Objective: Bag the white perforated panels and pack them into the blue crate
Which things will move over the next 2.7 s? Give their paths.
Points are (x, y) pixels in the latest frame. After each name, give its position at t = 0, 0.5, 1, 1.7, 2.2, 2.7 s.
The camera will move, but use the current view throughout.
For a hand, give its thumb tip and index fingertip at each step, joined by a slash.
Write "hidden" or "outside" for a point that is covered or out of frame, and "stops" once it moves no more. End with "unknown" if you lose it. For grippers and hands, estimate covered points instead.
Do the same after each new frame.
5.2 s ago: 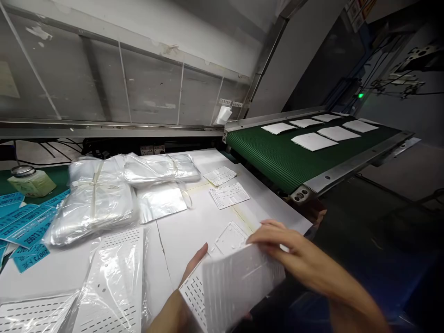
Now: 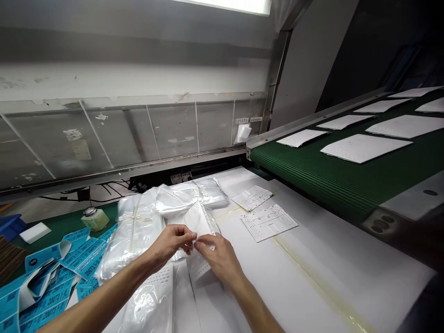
white perforated panel stack: (199, 242) (230, 248) (213, 301) (211, 290) (218, 281) (242, 311)
clear plastic bag: (191, 227) (190, 239) (198, 237) (195, 235) (211, 266) (247, 276)
left hand: (198, 234)/(193, 243) (193, 232)/(193, 232) (205, 230)/(205, 238) (208, 240)/(209, 244) (239, 321)/(240, 316) (238, 303)/(234, 279)
right hand: (200, 239)/(196, 243) (241, 261)/(235, 261) (231, 321)/(218, 322) (223, 276)/(215, 274) (246, 303)/(246, 277) outside/(271, 284)

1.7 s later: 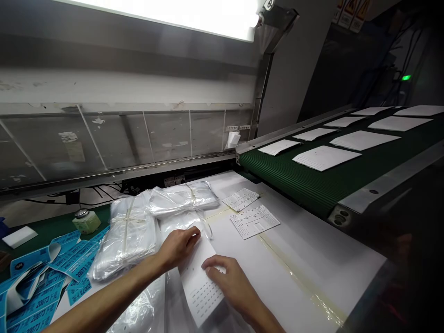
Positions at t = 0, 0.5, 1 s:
white perforated panel stack: (200, 277) (206, 270) (226, 292)
clear plastic bag: (187, 231) (200, 258) (231, 263)
left hand: (198, 235)/(200, 239) (223, 301)/(224, 297) (222, 282)/(220, 266)
right hand: (211, 265)/(204, 264) (230, 285)/(232, 267) (247, 323)/(252, 271)

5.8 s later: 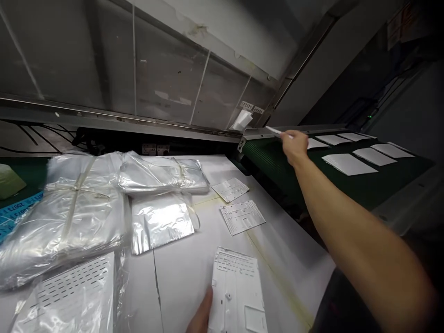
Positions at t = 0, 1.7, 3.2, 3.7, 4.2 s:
white perforated panel stack: hidden outside hidden (188, 282) (175, 293)
clear plastic bag: (162, 222) (162, 222) (169, 223) (166, 222) (173, 221)

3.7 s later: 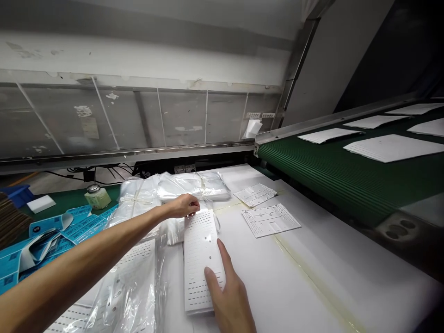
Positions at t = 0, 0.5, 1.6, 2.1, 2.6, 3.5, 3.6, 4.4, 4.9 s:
white perforated panel stack: (203, 259) (191, 262) (206, 308) outside outside (253, 318) (255, 319) (241, 298) (246, 318)
clear plastic bag: (191, 222) (195, 220) (193, 244) (263, 277) (259, 286) (253, 282) (254, 283) (241, 286) (251, 318)
left hand: (200, 209)/(197, 213) (199, 204)/(196, 209) (222, 270)/(220, 279) (230, 276)/(215, 240) (234, 323)/(232, 300) (234, 297)/(223, 268) (235, 299)/(224, 271) outside/(223, 292) (233, 314)/(251, 325)
right hand: (213, 266)/(221, 241) (202, 257)/(207, 232) (223, 288)/(230, 265) unknown

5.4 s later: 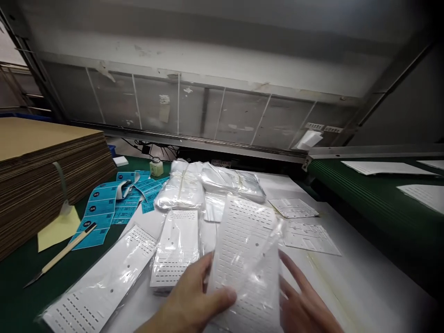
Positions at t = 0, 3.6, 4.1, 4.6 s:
white perforated panel stack: (246, 268) (170, 241) stops
clear plastic bag: (248, 264) (173, 240) stops
white perforated panel: (385, 167) (365, 162) (318, 218) (254, 293)

